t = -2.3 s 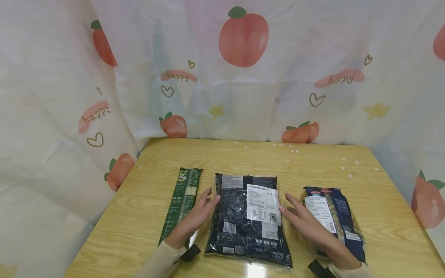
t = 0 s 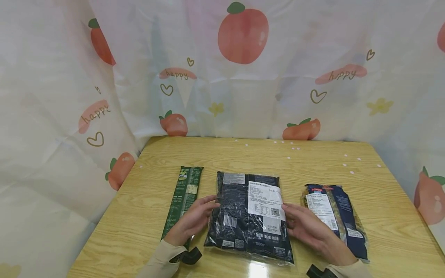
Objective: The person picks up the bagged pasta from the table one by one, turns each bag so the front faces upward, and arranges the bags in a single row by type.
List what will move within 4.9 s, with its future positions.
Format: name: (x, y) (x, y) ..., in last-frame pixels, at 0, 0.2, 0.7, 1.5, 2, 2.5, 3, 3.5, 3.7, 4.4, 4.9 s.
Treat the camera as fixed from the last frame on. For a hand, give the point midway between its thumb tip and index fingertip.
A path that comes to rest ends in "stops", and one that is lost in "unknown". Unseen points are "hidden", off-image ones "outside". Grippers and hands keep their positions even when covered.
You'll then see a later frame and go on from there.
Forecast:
large black bag of penne pasta: (249, 215) (250, 215) (250, 216) (251, 214) (253, 214) (259, 212) (265, 212) (273, 212) (276, 211) (278, 207) (270, 203)
left hand: (226, 199) (227, 201) (228, 201) (228, 202) (229, 203) (235, 206) (241, 206) (248, 208) (250, 208) (259, 210) (258, 207)
right hand: (286, 204) (285, 205) (286, 205) (289, 205) (291, 203) (295, 202) (299, 199) (304, 195) (305, 194) (300, 186) (283, 181)

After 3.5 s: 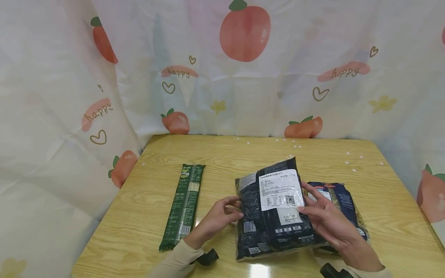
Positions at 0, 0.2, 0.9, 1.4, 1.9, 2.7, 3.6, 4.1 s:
large black bag of penne pasta: (275, 209) (277, 209) (280, 205) (271, 201) (257, 197) (241, 201) (229, 207) (227, 208)
left hand: (249, 206) (252, 205) (260, 208) (259, 205) (247, 201) (232, 195) (227, 208) (224, 211)
right hand: (306, 193) (307, 192) (302, 183) (285, 179) (261, 180) (240, 187) (237, 198) (245, 200)

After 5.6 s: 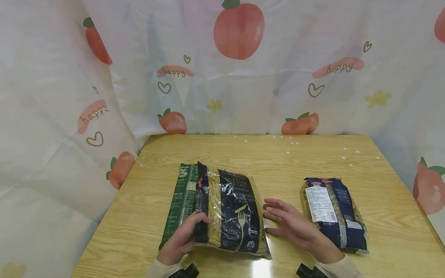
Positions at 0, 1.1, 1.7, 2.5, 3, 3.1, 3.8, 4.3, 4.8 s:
large black bag of penne pasta: (229, 211) (232, 210) (234, 210) (237, 212) (240, 212) (241, 210) (244, 199) (246, 190) (246, 181)
left hand: (221, 219) (219, 212) (220, 214) (225, 213) (227, 211) (227, 210) (231, 200) (234, 191) (234, 182)
right hand: (273, 204) (269, 201) (267, 203) (273, 202) (277, 205) (278, 205) (281, 196) (282, 188) (281, 179)

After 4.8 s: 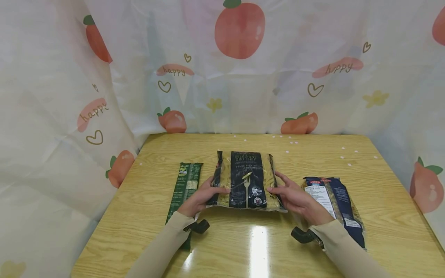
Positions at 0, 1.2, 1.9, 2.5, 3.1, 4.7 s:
large black bag of penne pasta: (246, 180) (247, 170) (246, 172) stops
left hand: (233, 181) (231, 171) (231, 172) (228, 170) (231, 168) (296, 210)
right hand: (280, 179) (279, 170) (279, 171) (289, 168) (304, 169) (365, 199)

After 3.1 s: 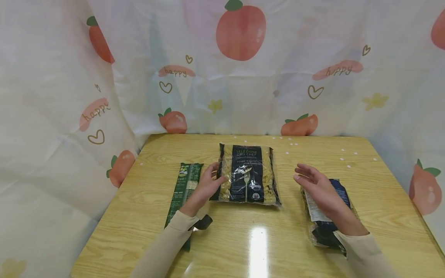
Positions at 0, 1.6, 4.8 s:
left hand: (231, 168) (295, 211) (316, 216)
right hand: (303, 170) (364, 200) unknown

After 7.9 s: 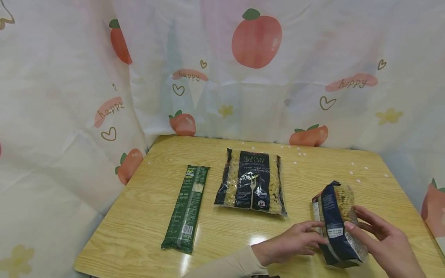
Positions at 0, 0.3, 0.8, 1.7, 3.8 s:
navy blue bag of tricolor pasta: (339, 225) (335, 223) (326, 221) (323, 220) (322, 223)
left hand: (333, 230) (332, 230) (328, 229) stops
right hand: (358, 209) (356, 210) (349, 215) (350, 216) (349, 229)

